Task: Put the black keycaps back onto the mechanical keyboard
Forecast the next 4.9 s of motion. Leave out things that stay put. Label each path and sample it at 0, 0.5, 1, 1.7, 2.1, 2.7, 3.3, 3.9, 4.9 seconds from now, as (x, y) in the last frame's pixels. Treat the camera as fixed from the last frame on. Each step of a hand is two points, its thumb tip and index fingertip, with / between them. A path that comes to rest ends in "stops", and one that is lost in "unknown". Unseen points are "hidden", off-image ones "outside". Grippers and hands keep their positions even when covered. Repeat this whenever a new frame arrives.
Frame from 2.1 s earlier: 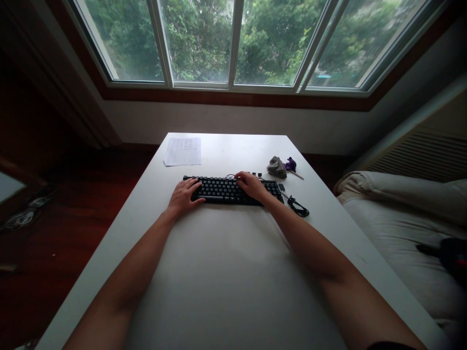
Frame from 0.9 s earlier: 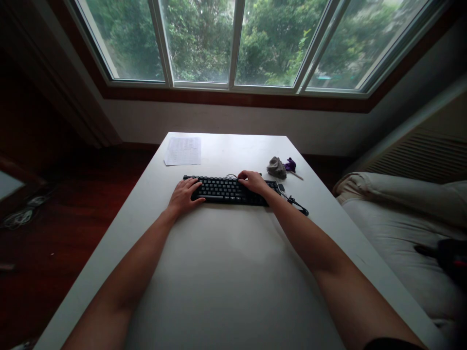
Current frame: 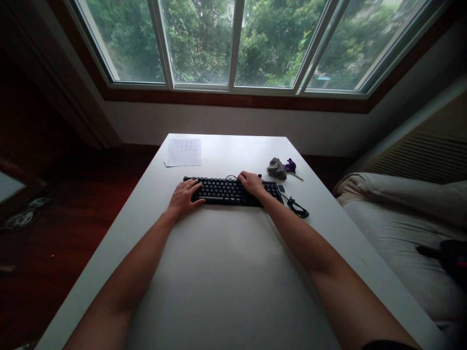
right hand: (240, 176)/(239, 179) (238, 177)/(239, 179) (249, 175)/(248, 171) (244, 177)/(243, 174) (243, 178)/(240, 177) (244, 182)/(242, 181) (245, 176)/(244, 179) (251, 173)/(250, 173) (251, 176)/(249, 175)

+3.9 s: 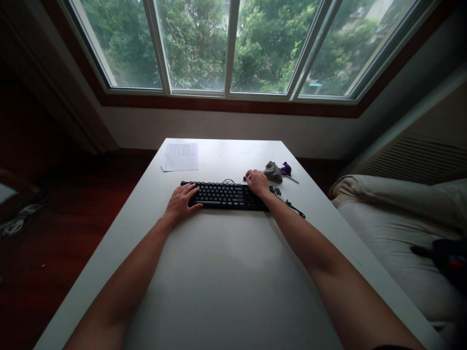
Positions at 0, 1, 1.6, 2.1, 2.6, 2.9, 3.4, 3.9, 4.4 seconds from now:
right hand: (247, 177)/(246, 177) (247, 180)/(245, 179) (247, 186)/(245, 185) (249, 182)/(245, 183) (245, 183)/(245, 185) (249, 180)/(248, 182) (251, 180)/(251, 177) (252, 184)/(249, 182) (251, 187)/(250, 186)

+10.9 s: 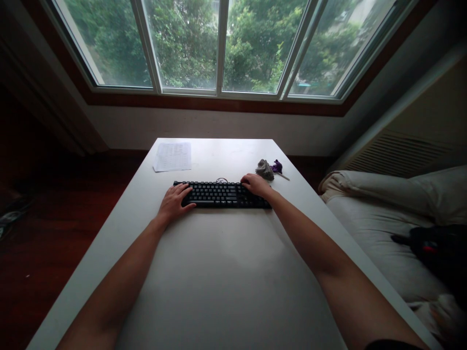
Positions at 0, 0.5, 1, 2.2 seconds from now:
right hand: (243, 184)/(241, 184) (243, 179)/(243, 182) (241, 179)/(242, 182) (254, 179)/(252, 175)

